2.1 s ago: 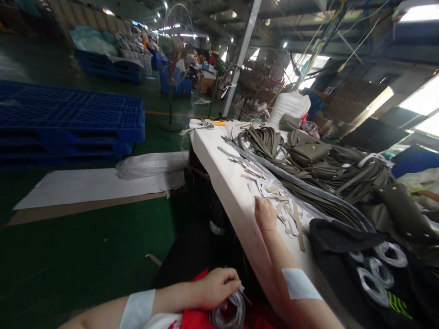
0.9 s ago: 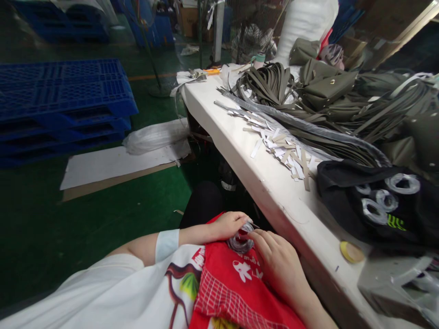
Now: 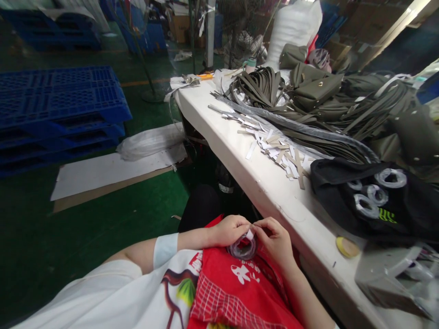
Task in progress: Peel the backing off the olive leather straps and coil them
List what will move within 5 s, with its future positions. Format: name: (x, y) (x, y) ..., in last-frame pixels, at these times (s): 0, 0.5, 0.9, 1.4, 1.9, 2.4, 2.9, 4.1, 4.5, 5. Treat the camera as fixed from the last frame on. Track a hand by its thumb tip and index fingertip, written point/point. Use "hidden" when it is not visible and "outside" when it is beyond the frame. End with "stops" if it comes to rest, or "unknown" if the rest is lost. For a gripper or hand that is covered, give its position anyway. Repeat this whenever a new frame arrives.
olive strap coil in clear film: (242, 245) (245, 246) (246, 247) (247, 248) (247, 231) (247, 227) (255, 234) (263, 223) (264, 221) (269, 219)
white and tan paper strip: (250, 235) (255, 229) (256, 228) (257, 231) (260, 227) (264, 224) (276, 236) (276, 223) (276, 221) (281, 223)
left hand: (252, 228)/(252, 238) (256, 229)/(254, 238) (258, 227)/(254, 236) (258, 235)/(254, 227) (269, 220)/(264, 222) (271, 219)/(265, 220) (284, 232)/(275, 231) (277, 223)/(279, 218) (278, 221)/(279, 217) (283, 218)/(284, 219)
right hand: (254, 227)/(254, 231) (252, 225)/(249, 229) (261, 224)/(254, 226) (255, 231)/(259, 234) (266, 241)/(258, 224) (430, 273)/(419, 272) (426, 303)/(411, 300) (282, 231)/(280, 241) (278, 228)/(278, 240) (277, 227)/(272, 226)

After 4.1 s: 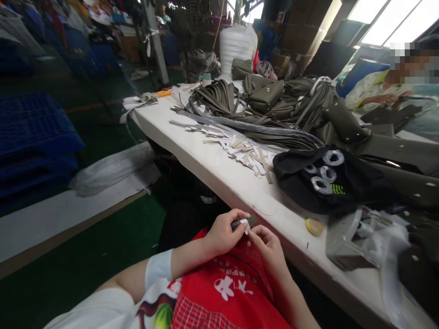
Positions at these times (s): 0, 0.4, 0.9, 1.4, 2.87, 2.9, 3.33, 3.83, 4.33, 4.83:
olive strap coil in clear film: (243, 226) (243, 224) (247, 220) (246, 218) hidden hidden hidden (343, 187) stops
olive strap in clear film: hidden hidden hidden hidden (254, 129) (253, 128) (252, 130) (245, 179) (208, 160) (212, 207)
white and tan paper strip: (246, 225) (246, 223) (249, 223) (260, 222) hidden hidden hidden hidden hidden hidden
left hand: (246, 224)/(249, 219) (246, 222)/(248, 218) (247, 219)/(251, 218) (250, 226)/(256, 221) (219, 163)/(223, 162) (219, 163)/(223, 162) (220, 164)/(224, 162) (236, 161)/(245, 170) (133, 133)/(153, 148) (213, 226)/(217, 227)
right hand: (249, 232)/(252, 241) (248, 229)/(252, 241) (246, 228)/(243, 228) (253, 228)/(246, 218) (252, 131)/(251, 125) (252, 131)/(251, 125) (250, 129)/(251, 132) (251, 186)/(253, 193) (269, 191)/(273, 199) (218, 180)/(216, 182)

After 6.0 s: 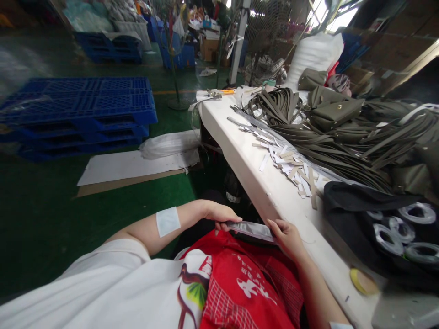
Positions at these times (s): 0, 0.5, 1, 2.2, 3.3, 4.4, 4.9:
olive strap in clear film: (251, 230) (253, 231) (261, 222) (270, 204) (279, 207) (266, 191) (277, 211)
left hand: (247, 224)/(233, 231) (250, 217)/(237, 230) (253, 213)/(250, 226) (273, 190)/(271, 192) (275, 206)/(264, 218) (265, 170)/(276, 189) (279, 204)/(263, 218)
right hand: (268, 222)/(278, 236) (271, 223)/(282, 238) (271, 225)/(274, 237) (280, 233)/(260, 242) (299, 211)/(296, 206) (267, 213)/(258, 217) (288, 216)/(282, 219)

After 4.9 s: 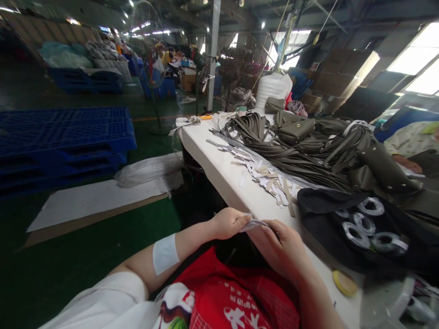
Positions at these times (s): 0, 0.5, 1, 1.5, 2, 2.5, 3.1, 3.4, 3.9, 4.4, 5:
olive strap in clear film: (254, 225) (250, 224) (250, 240) (227, 273) (218, 269) (220, 274) (225, 273) (225, 272) (224, 271) (226, 273) (229, 274)
white and tan paper strip: hidden hidden hidden hidden hidden (254, 188) (242, 266) (239, 270) (231, 269) (239, 255) (239, 258)
left hand: (253, 218)/(243, 234) (245, 204)/(256, 222) (252, 221)/(257, 223) (238, 251)/(236, 258) (226, 249)/(223, 257) (230, 250)/(229, 258) (234, 249)/(238, 259) (235, 249)/(238, 258) (235, 250)/(237, 261) (234, 261)/(239, 264) (238, 263)/(240, 266)
right hand: (263, 228)/(260, 231) (254, 223)/(248, 227) (253, 237)/(248, 237) (230, 265)/(231, 264) (238, 186)/(237, 184) (267, 186)/(263, 189) (254, 263)/(261, 268) (252, 276)/(251, 277) (237, 268)/(235, 270) (235, 254)/(236, 245) (235, 255)/(235, 259)

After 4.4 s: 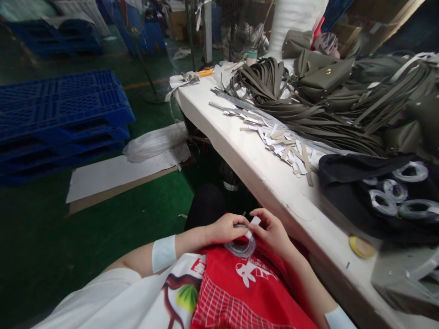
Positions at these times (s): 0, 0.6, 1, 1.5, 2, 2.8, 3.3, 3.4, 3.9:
olive strap in clear film: (241, 242) (243, 243) (243, 243) (243, 242) (244, 245) (251, 223) (251, 231) (251, 231) (256, 228)
white and tan paper strip: (253, 226) (254, 229) (254, 230) (254, 229) (253, 233) (270, 223) (278, 234) (278, 234) (281, 231)
left hand: (249, 232)/(253, 234) (253, 235)/(255, 237) (254, 236)/(254, 237) (253, 231)/(251, 232) (253, 235)/(249, 228) (277, 218)/(270, 213) (285, 229)/(277, 224) (285, 229)/(277, 225) (287, 226)/(280, 222)
right hand: (250, 225)/(250, 217) (249, 226)/(248, 228) (251, 225)/(252, 225) (258, 226)/(254, 229) (251, 230)/(255, 232) outside outside outside/(438, 322) (415, 312)/(405, 317)

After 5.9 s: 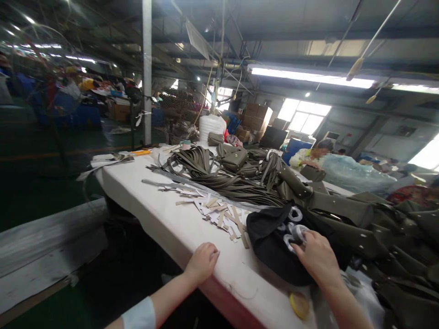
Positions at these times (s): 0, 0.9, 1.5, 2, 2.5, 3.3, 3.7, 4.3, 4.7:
olive strap in clear film: (299, 234) (315, 247) stops
olive strap in clear film: hidden (239, 205) (238, 212) (178, 244) (186, 220) outside outside outside (192, 293)
left hand: (217, 251)/(218, 257) (214, 238)/(213, 246) (208, 216)/(221, 229) (13, 195)/(70, 197) (160, 240)/(166, 258) outside outside outside (176, 288)/(191, 293)
right hand: (290, 240)/(295, 235) (249, 207)/(251, 207) (249, 223)/(247, 224) (256, 279)/(256, 278) (194, 247)/(186, 248) outside (212, 306)/(225, 324) (215, 309)/outside outside

